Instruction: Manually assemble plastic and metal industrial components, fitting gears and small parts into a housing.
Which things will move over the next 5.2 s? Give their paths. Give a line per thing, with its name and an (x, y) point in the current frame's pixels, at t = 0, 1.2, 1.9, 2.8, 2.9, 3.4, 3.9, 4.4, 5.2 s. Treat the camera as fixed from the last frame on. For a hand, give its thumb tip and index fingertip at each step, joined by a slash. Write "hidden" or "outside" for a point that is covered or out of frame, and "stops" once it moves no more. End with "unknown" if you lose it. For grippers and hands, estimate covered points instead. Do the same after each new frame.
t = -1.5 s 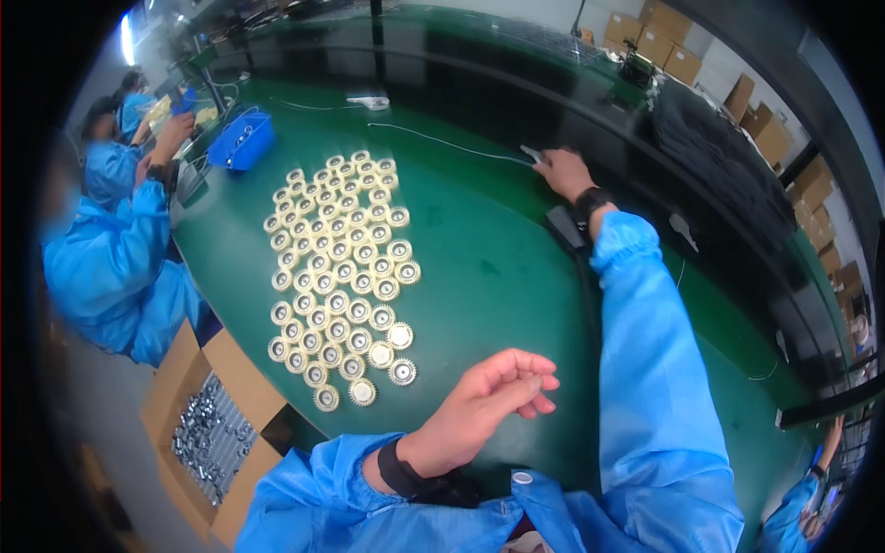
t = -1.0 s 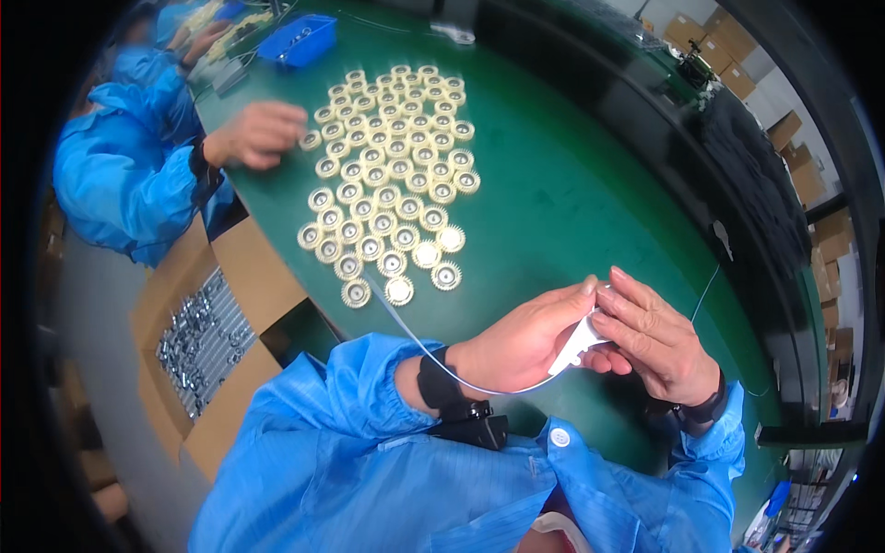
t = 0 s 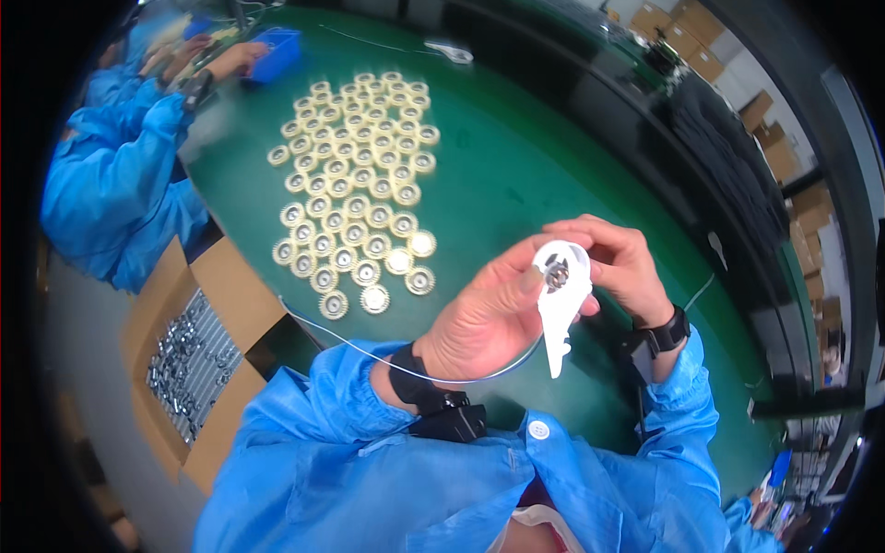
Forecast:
white plastic housing with wire: (560, 288) (577, 312) (568, 328) (667, 206) (672, 206) (706, 228) stops
white plastic housing with wire: (451, 53) (451, 53) (451, 53) (451, 53) (451, 53) (605, 120) (607, 380) (587, 425) (620, 323)
cream plastic gear: hidden (601, 300) (588, 320) (664, 203) (670, 202) (702, 223) stops
cream plastic gear: (422, 162) (422, 162) (422, 162) (422, 162) (422, 162) (422, 162) (422, 162) (422, 162) (619, 298)
left hand: (536, 274)/(585, 241) (571, 293)/(585, 267) (571, 318)/(583, 292) (568, 294)/(576, 277) (563, 299)/(573, 283) (558, 291)/(572, 286) (580, 289)/(624, 306) (566, 419)/(629, 385) (547, 264)/(593, 248)
right hand: (566, 265)/(552, 226) (593, 318)/(600, 276) (586, 338)/(596, 299) (663, 217)/(669, 187) (661, 217)/(671, 188) (588, 145)/(588, 129) (600, 382)/(579, 340) (461, 178)/(456, 144) (602, 315)/(606, 279)

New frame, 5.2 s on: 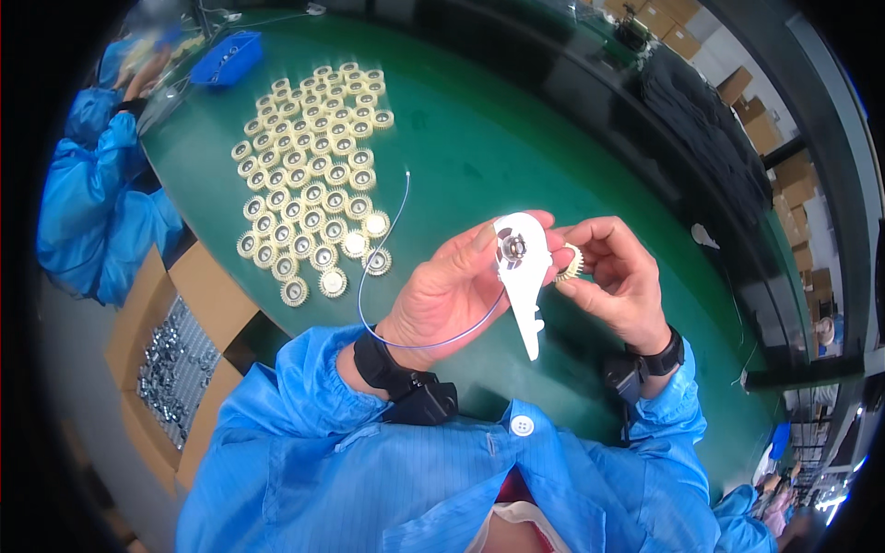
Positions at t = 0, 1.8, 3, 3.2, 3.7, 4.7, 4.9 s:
white plastic housing with wire: (521, 270) (631, 161) (752, 284) stops
cream plastic gear: (568, 261) (636, 156) (751, 280) stops
cream plastic gear: (383, 119) (383, 119) (383, 119) (386, 125) (539, 199) (613, 258) (613, 263)
left hand: (486, 231)/(544, 214) (539, 269)/(549, 237) (516, 261)/(531, 258) (511, 262)/(529, 260) (511, 245)/(519, 239) (788, 264)/(792, 228) (785, 200)/(783, 166)
right hand: (561, 284)/(563, 246) (606, 182)/(610, 157) (431, 148)/(433, 109) (390, 142)/(394, 117) (529, 218)/(537, 189) (589, 257)/(602, 242) (594, 258)/(605, 246)

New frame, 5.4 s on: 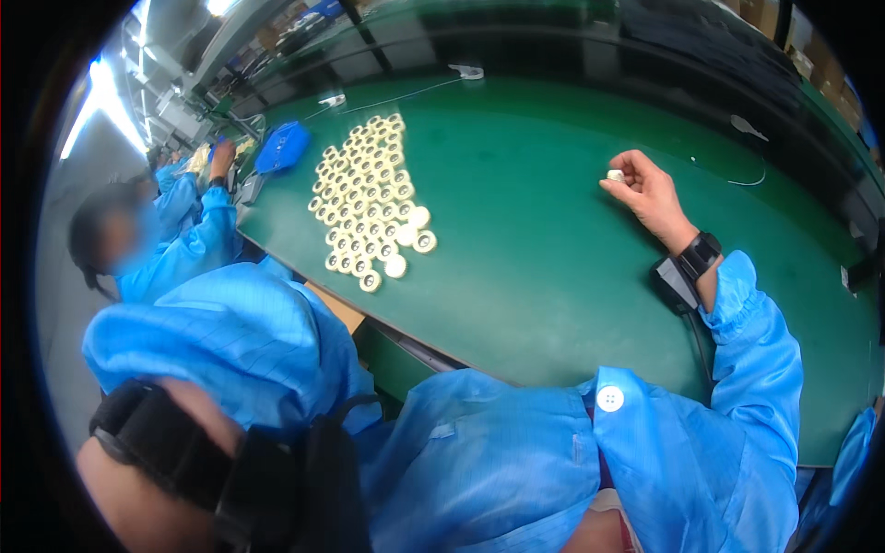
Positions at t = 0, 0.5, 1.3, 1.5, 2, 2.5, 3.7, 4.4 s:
white plastic housing with wire: (469, 72) (469, 72) (594, 78) (667, 153) (534, 211) (508, 213) (548, 110) (625, 112)
cream plastic gear: (615, 176) (643, 165) (619, 110) (661, 82) (507, 164) (513, 194) (537, 109) (623, 110)
left hand: (307, 19)/outside (495, 25)/(481, 37) (602, 100)/(589, 97) (669, 188)/(659, 160) (567, 241)/(569, 199) (533, 223)/(558, 209) (466, 248)/(485, 203) (349, 271)/(328, 234)
right hand: (602, 183)/(613, 170) (595, 180)/(607, 176) (656, 143)/(650, 128) (700, 111)/(695, 82) (595, 212)/(589, 167) (581, 238)/(566, 202) (623, 131)/(599, 100) (452, 113)/(440, 86)

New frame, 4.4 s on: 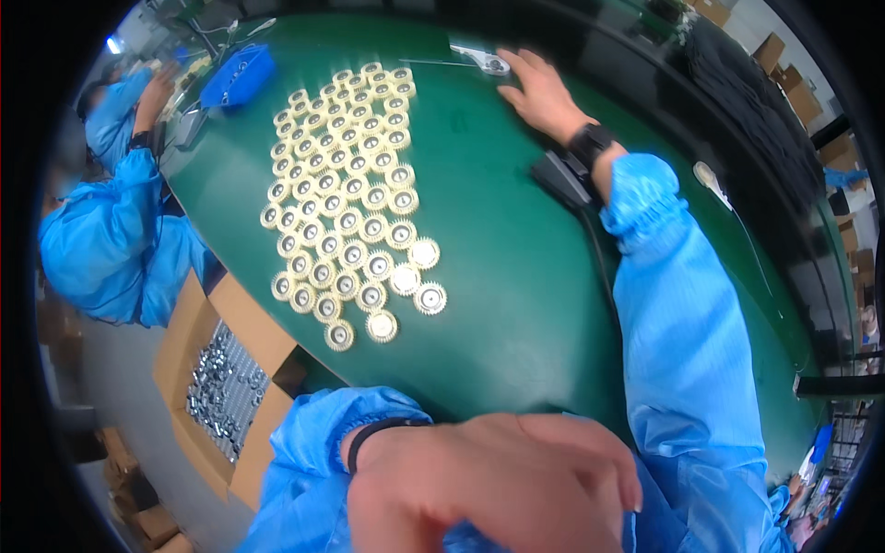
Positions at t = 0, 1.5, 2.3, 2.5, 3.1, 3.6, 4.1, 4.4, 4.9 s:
white plastic housing with wire: (484, 59) (538, 546) (632, 400) (644, 407) (628, 405) (687, 165) (746, 196) (778, 218) (824, 256)
cream plastic gear: (430, 297) (439, 303) (662, 346) (652, 361) (628, 380) (684, 162) (744, 192) (778, 213) (826, 252)
cream plastic gear: (425, 253) (425, 253) (425, 253) (425, 253) (425, 253) (425, 253) (425, 253) (425, 253) (530, 217)
left hand: outside (557, 525)/(636, 456) (592, 325)/(613, 272) (603, 341)/(613, 296) (609, 374)/(614, 321) (598, 310)/(592, 251) (599, 317)/(615, 305) (603, 433)/(638, 414) (610, 425)/(633, 413)
right hand: (505, 86)/(504, 48) (462, 302)/(460, 261) (655, 341)/(652, 278) (640, 355)/(640, 302) (612, 392)/(620, 336) (688, 185)/(677, 151) (711, 163)/(716, 133) (487, 261)/(459, 211) (547, 206)/(515, 192)

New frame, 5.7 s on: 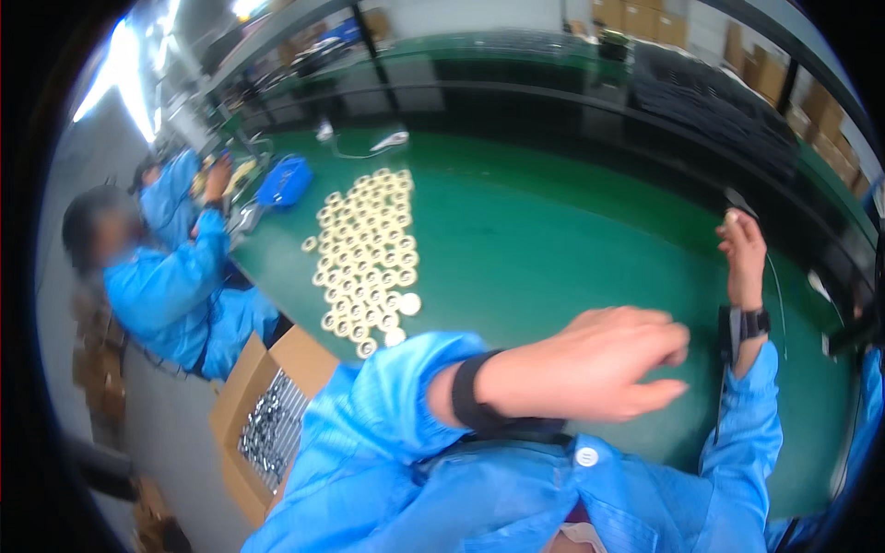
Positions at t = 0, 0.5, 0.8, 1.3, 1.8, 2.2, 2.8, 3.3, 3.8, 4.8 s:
white plastic housing with wire: (393, 140) (393, 140) (413, 150) (483, 190) (681, 338) (502, 355) (504, 328) (518, 338) (537, 347) (555, 348)
cream plastic gear: (730, 220) (573, 271) (572, 275) (575, 272) (606, 257) (562, 285) (551, 316) (557, 321) (562, 328) (563, 333)
left hand: (666, 377)/(662, 356) (473, 139)/(446, 120) (424, 143)/(411, 128) (491, 136)/(475, 130) (721, 372)/(710, 326) (517, 301)/(539, 302) (504, 297)/(532, 290) (514, 307)/(535, 306) (516, 313)/(539, 317) (518, 326)/(535, 311)
right hand: (728, 220)/(724, 214) (572, 278)/(575, 265) (571, 285)/(575, 268) (574, 279)/(574, 265) (603, 256)/(601, 246) (568, 298)/(553, 266) (545, 330)/(540, 296) (546, 334)/(540, 304) (546, 343)/(542, 312) (536, 363)/(543, 288)

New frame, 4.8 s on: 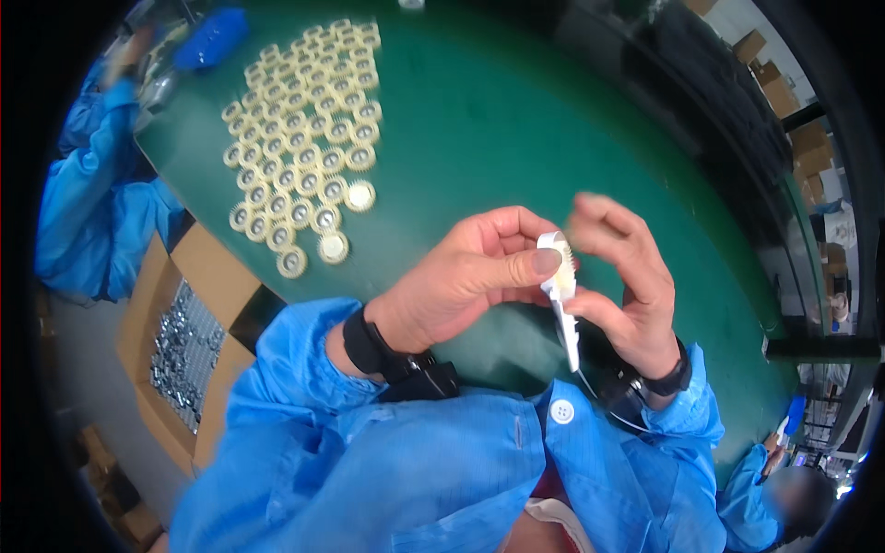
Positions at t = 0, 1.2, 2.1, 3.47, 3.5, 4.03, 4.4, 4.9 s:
white plastic housing with wire: (557, 283) (746, 239) stops
white plastic housing with wire: (411, 4) (466, 14) (572, 269) (545, 271) (547, 273) (539, 285) (487, 170) (603, 103)
cream plastic gear: (564, 265) (743, 234) stops
cream plastic gear: (359, 196) (359, 196) (359, 196) (562, 245) (562, 248) (550, 267) (527, 172) (615, 103)
left hand: (554, 259)/(564, 239) (542, 277)/(561, 278) (589, 311)/(603, 232) (524, 227)/(545, 224) (528, 229)/(545, 226) (535, 253)/(551, 238) (479, 190)/(500, 174) (469, 200)/(483, 193)
right hand: (560, 311)/(592, 216) (449, 36)/(457, 14) (646, 169)/(594, 154) (566, 269)/(556, 220) (566, 270)/(556, 222) (547, 302)/(554, 244) (533, 206)/(539, 161) (600, 109)/(626, 96)

